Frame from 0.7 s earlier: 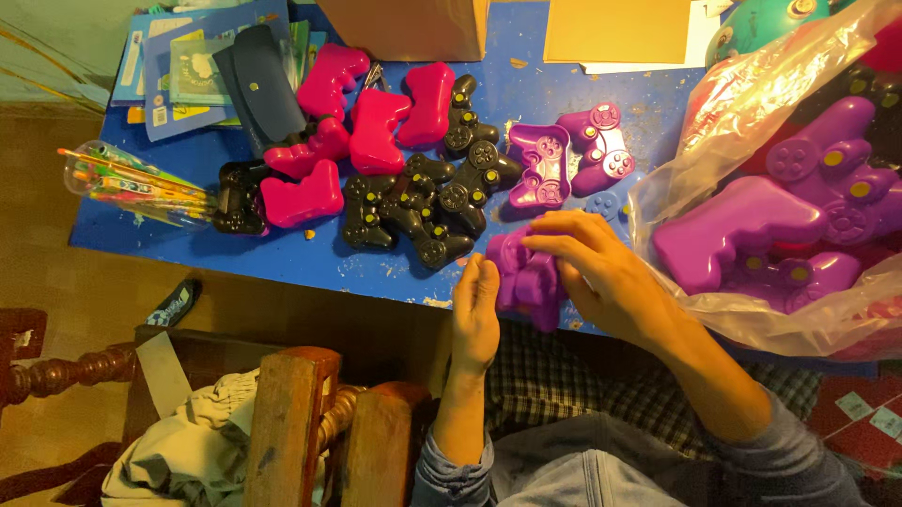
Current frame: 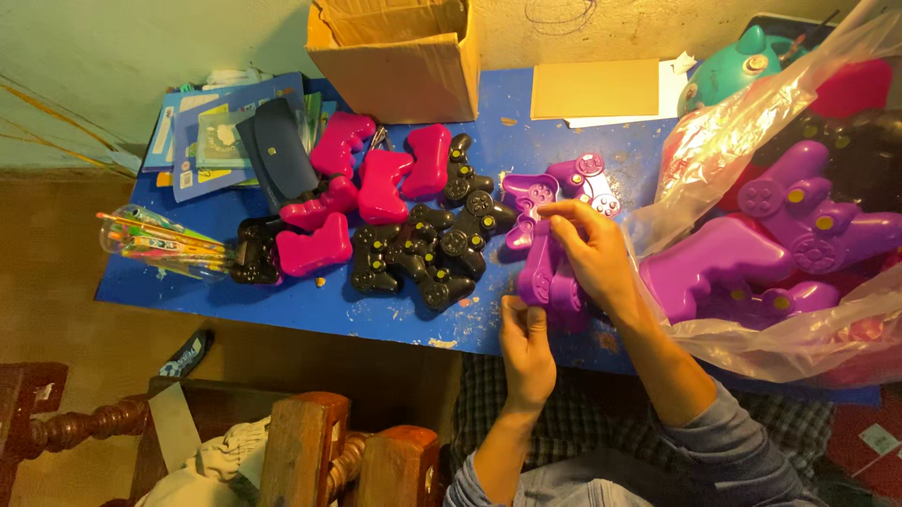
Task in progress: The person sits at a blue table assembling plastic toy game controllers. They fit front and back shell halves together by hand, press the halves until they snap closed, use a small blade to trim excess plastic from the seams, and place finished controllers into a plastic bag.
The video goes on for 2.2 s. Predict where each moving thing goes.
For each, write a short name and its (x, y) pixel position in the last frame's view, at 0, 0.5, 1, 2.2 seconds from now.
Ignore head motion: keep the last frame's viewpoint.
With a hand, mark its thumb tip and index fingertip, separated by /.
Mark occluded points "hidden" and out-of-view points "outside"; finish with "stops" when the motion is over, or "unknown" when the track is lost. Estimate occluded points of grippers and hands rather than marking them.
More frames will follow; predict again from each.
purple toy controller with yellow buttons: (551, 279) (551, 285) (500, 255) (525, 146)
left hand: (537, 303)/(541, 301) (550, 306)/(548, 305) (496, 261)/(491, 247) (552, 265)/(536, 234)
right hand: (552, 220)/(540, 210) (538, 208)/(538, 191) (532, 281)/(491, 218) (563, 204)/(587, 128)

